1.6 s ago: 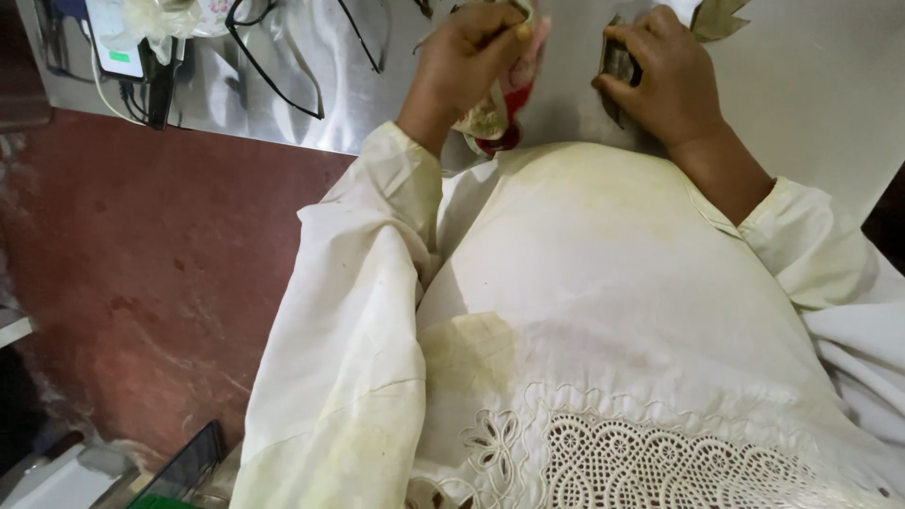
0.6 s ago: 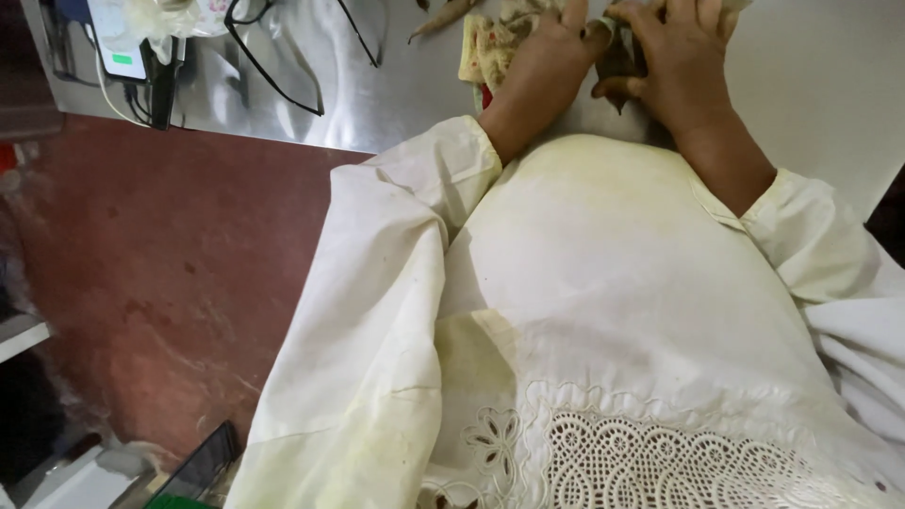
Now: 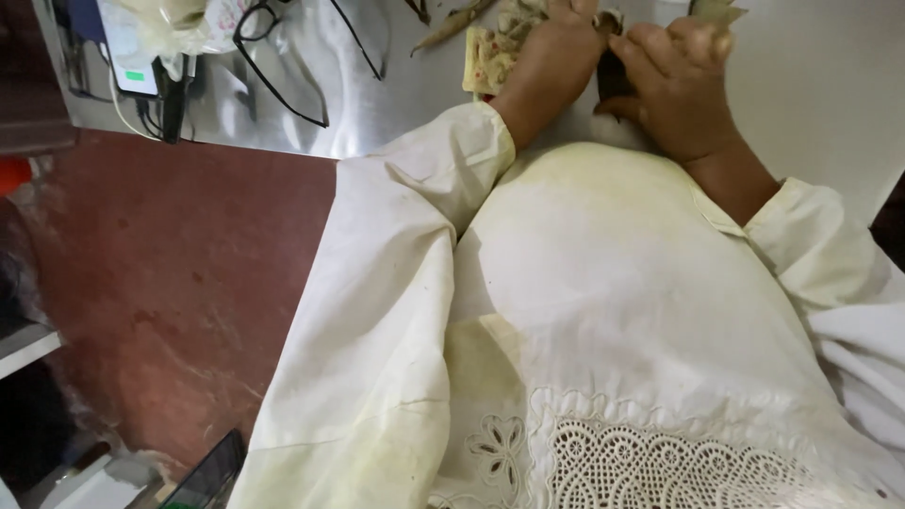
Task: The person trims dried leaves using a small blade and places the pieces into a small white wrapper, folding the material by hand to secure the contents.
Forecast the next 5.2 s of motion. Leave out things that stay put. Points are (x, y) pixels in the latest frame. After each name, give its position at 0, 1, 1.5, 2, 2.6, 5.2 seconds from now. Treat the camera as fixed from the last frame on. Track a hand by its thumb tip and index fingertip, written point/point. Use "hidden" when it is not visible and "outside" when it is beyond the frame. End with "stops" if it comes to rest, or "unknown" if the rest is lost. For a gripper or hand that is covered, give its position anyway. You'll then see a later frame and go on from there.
red and cream patterned cloth: (495, 54) (502, 47) (476, 42) (497, 75) (488, 82) (487, 61)
dark brown dried leaf: (611, 64) (626, 53) (605, 39) (604, 64) (590, 61) (603, 54)
left hand: (578, 32)/(587, 31) (594, 43)/(601, 41) (570, 47)/(570, 44) (567, 119)/(567, 111) (568, 121)/(569, 118) (575, 44)/(579, 39)
right hand: (595, 99)/(616, 40) (620, 123)/(604, 82) (627, 108)/(616, 74) (605, 60)/(625, 53) (590, 71)/(609, 45) unknown

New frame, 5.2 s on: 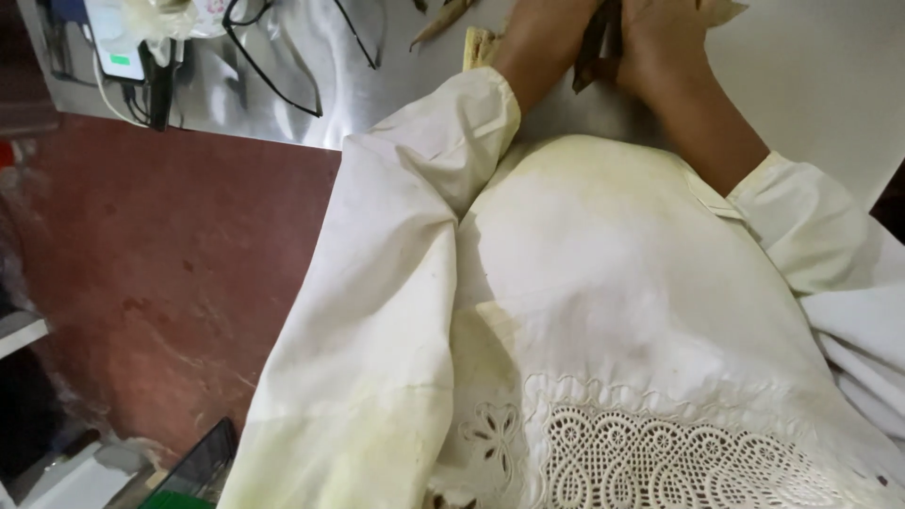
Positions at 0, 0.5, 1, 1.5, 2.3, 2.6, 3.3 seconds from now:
red and cream patterned cloth: (481, 49) (481, 61) (474, 62) (469, 59) (548, 104) (492, 67) (499, 63)
olive green dried leaf: hidden hidden hidden (619, 55) (599, 46) (599, 47) (607, 22)
left hand: (570, 32)/(573, 27) (573, 60)/(575, 50) (548, 60)/(575, 26) (546, 54)/(567, 20) (595, 48)/(593, 32) (591, 64)/(584, 51) (588, 75)/(597, 53)

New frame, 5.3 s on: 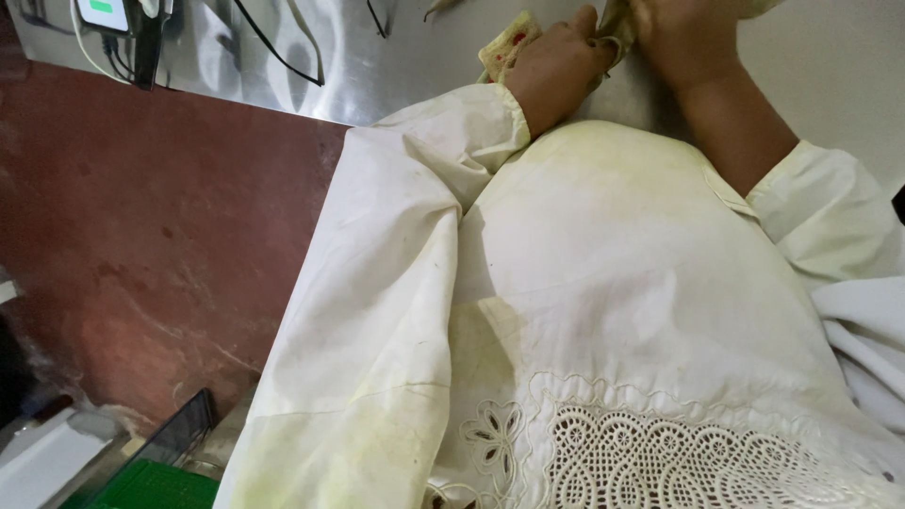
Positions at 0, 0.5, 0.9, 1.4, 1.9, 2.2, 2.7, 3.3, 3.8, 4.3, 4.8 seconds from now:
red and cream patterned cloth: (508, 48) (487, 48) (496, 54) (483, 57) (477, 55) (475, 50) (470, 54) (473, 57) (479, 70) (481, 64) (479, 61)
olive green dried leaf: (617, 21) (606, 31) (615, 30) (602, 35) (604, 35) (603, 14) (588, 14) (591, 23) (596, 28) stops
left hand: (611, 48)/(591, 49) (561, 79)/(567, 79) (612, 43)/(610, 22) (585, 59)/(581, 43) (559, 75)/(569, 57) (580, 34)/(575, 23) (578, 48)/(586, 30) (584, 60)/(595, 36) (570, 93)/(593, 75) (565, 90)/(593, 80) (575, 83)/(598, 71)

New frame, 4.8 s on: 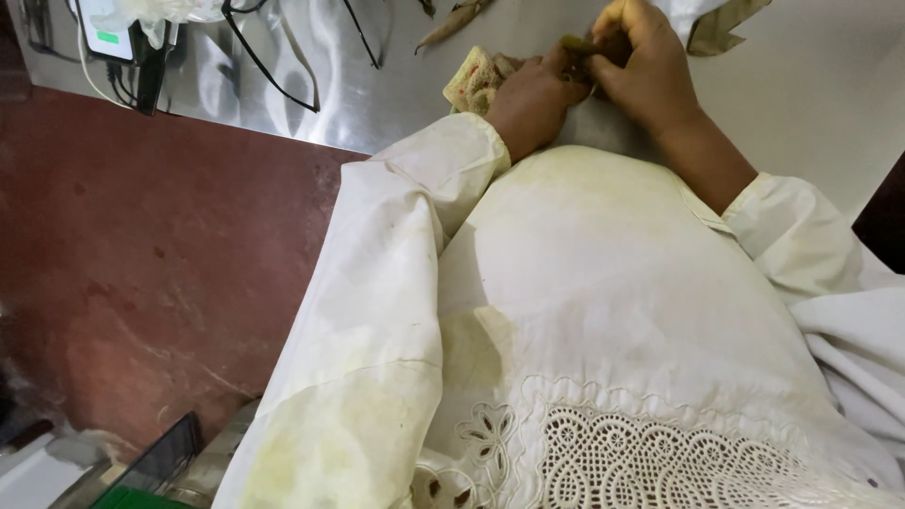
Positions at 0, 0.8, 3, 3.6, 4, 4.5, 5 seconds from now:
red and cream patterned cloth: (478, 81) (463, 77) (516, 37) (513, 47) (518, 49) (566, 80) (581, 70)
narrow curled dried leaf: (454, 23) (454, 23) (454, 23) outside (658, 39) (665, 37) (649, 22)
left hand: (570, 102)/(592, 91) (575, 81)/(569, 80) (595, 58)/(619, 29) (595, 70)/(623, 39) (582, 70)/(636, 9) (617, 37)/(628, 18) outside
right hand: (602, 62)/(598, 32) (601, 75)/(607, 25) outside outside (657, 41)/(676, 26) (663, 21)/(670, 16) (671, 16)/(666, 15)

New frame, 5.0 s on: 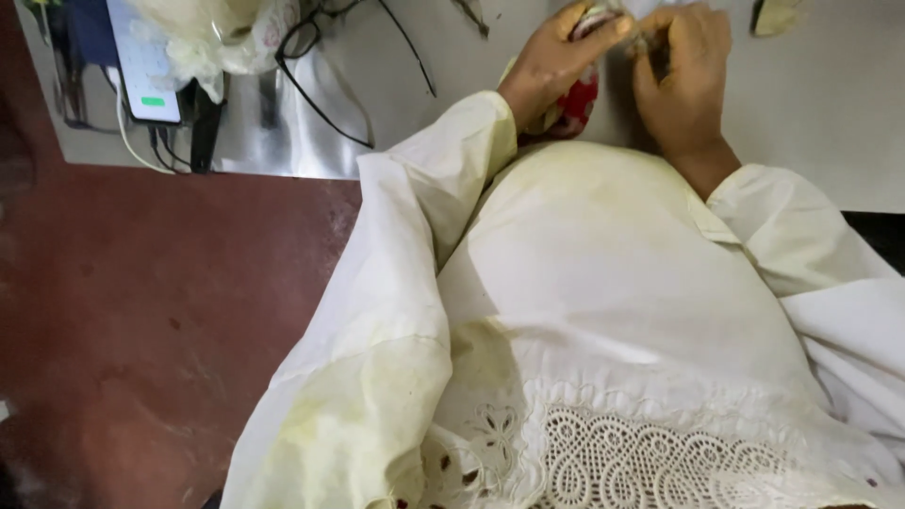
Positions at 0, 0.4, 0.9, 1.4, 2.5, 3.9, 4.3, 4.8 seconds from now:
red and cream patterned cloth: (571, 99) (576, 93) (571, 94) (500, 82) (494, 66) (546, 109) (502, 66) (503, 62)
narrow curled dried leaf: (638, 40) (626, 28) (616, 28) (637, 52) (625, 35) (615, 26) (632, 33) (640, 33)
left hand: (626, 20)/(628, 18) (618, 27)/(608, 39) (606, 38)/(574, 40) (625, 48)/(626, 63) (623, 47)/(610, 57) (576, 55)/(580, 50) (629, 34)/(620, 42) (627, 23)/(623, 37)
right hand: (647, 41)/(643, 41) (653, 34)/(649, 43) (645, 45)/(620, 39) (618, 64)/(616, 45) (601, 70)/(633, 35) (625, 38)/(640, 52) (626, 46)/(639, 54) (626, 44)/(653, 63)

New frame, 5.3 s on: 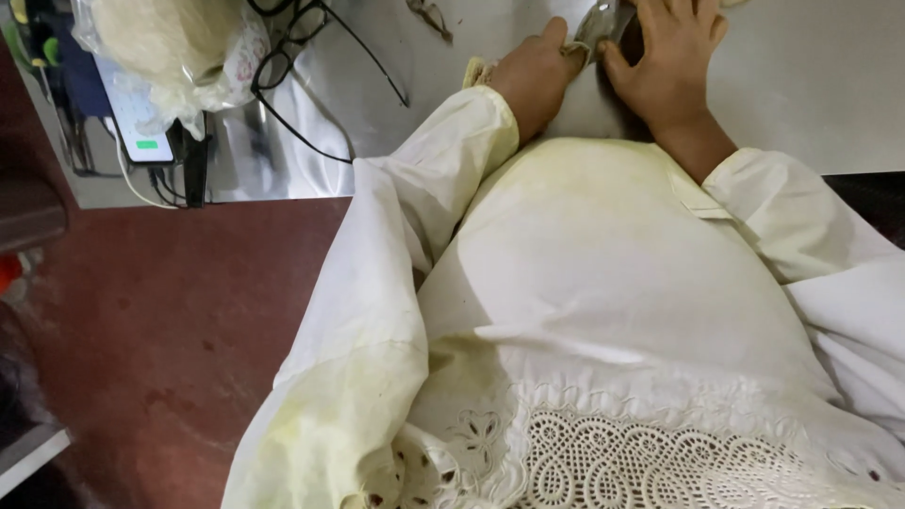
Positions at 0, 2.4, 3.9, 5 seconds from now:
red and cream patterned cloth: (481, 72) hidden (567, 87) (570, 90)
narrow curled dried leaf: (602, 24) (612, 40) (710, 9) hidden
right hand: (604, 45)/outside (628, 61)/(616, 27) outside/(711, 19) (630, 43)/(613, 32)

